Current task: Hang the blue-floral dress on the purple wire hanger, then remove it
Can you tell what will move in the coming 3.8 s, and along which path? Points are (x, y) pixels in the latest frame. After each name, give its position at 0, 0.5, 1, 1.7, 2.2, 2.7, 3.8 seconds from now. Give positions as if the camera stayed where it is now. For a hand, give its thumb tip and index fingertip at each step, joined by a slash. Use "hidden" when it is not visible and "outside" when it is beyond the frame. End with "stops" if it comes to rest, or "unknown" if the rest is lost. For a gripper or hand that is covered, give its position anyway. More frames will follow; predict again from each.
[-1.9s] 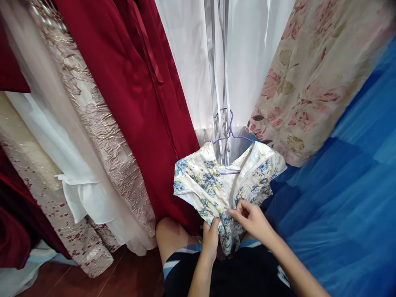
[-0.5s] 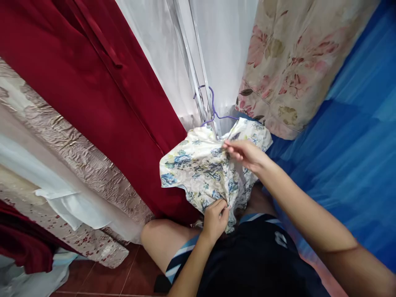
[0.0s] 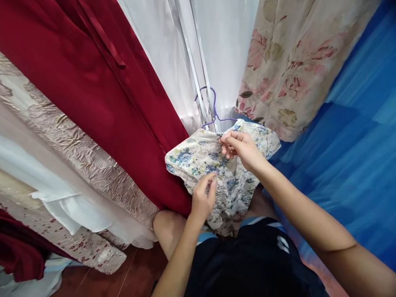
blue-floral dress: (224, 173) (225, 177) (228, 176) (216, 175) (228, 173) (235, 173) (236, 200)
left hand: (215, 183)/(217, 175) (214, 139)/(216, 141) (216, 145)/(217, 146) (156, 134)/(160, 137) (177, 174)/(179, 171) unknown
right hand: (221, 140)/(220, 144) (218, 148)/(221, 152) (226, 155)/(228, 161) (228, 181)/(229, 185) (232, 193)/(233, 198) (239, 189)/(239, 186) (235, 170)/(231, 168)

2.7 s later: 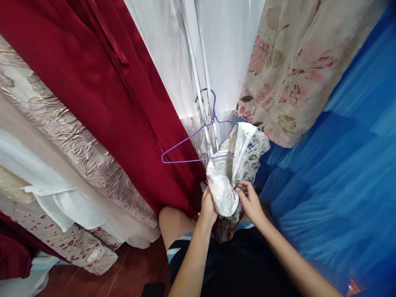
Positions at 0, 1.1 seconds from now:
blue-floral dress: (234, 175) (235, 202)
right hand: (238, 191)/(237, 188) (236, 171)/(231, 170)

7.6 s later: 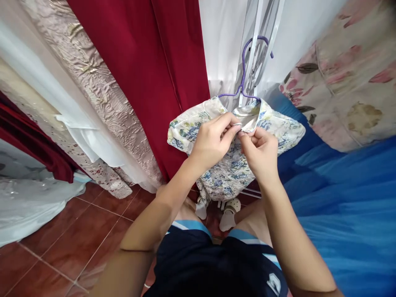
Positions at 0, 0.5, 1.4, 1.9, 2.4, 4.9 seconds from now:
blue-floral dress: (234, 158) (220, 150) (237, 167) (247, 252) (250, 224) hidden
left hand: (238, 128)/(240, 131) (180, 82)/(179, 89) (219, 160)/(220, 164) (264, 238)/(275, 234) (200, 226)/(197, 222) unknown
right hand: (239, 134)/(243, 143) (233, 162)/(239, 171) (230, 185)/(232, 188) (263, 240)/(250, 232) (314, 197)/(318, 193) (205, 286)/(166, 264)

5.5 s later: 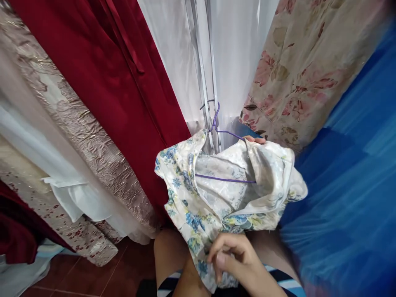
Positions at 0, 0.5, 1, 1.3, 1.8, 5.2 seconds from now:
blue-floral dress: hidden (221, 181) (230, 178) (226, 178) (227, 184) (231, 171)
right hand: (218, 256)/(213, 263) (221, 212)/(227, 220) (226, 211)/(226, 222) (228, 167)/(233, 180) (226, 147)/(223, 153) unknown

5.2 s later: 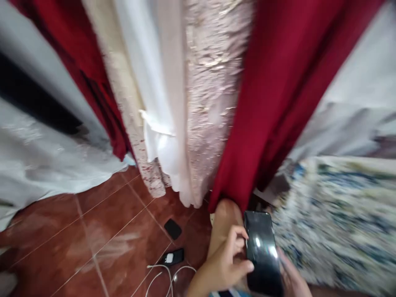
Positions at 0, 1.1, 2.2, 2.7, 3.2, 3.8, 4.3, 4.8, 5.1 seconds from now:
black smartphone: (263, 252) outside outside outside outside outside outside outside outside
left hand: (258, 273)/(251, 244) outside outside/(297, 288) outside outside outside/(356, 286) outside outside outside

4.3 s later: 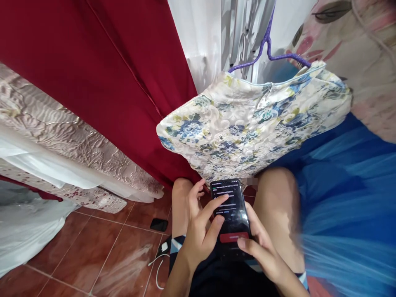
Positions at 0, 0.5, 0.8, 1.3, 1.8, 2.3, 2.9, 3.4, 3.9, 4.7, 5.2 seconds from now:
blue-floral dress: (247, 128) (247, 128) (247, 128) (247, 128) (247, 128) (247, 128) (247, 128) (247, 128) (247, 128) (247, 128) (241, 174)
black smartphone: (231, 216) (228, 221) (228, 222) (228, 220) (223, 221) (219, 223) (184, 214) (183, 219) (179, 214) (180, 215) (164, 296)
left hand: (220, 217)/(226, 198) (225, 240)/(232, 214) (229, 244)/(238, 219) (206, 215)/(206, 202) (207, 207)/(213, 206) (204, 210)/(208, 213) (176, 206)/(177, 209) (174, 214)/(174, 215) (191, 221)/(171, 205) (190, 221)/(170, 199) (253, 114)/(275, 80)
right hand: (238, 235)/(234, 198) (239, 231)/(232, 202) (239, 232)/(232, 203) (239, 228)/(231, 201) (233, 226)/(226, 202) (228, 220)/(220, 203) (268, 209)/(251, 203) (309, 224)/(297, 206) (276, 223)/(286, 201) (281, 194)/(273, 181) (269, 99)/(261, 104)

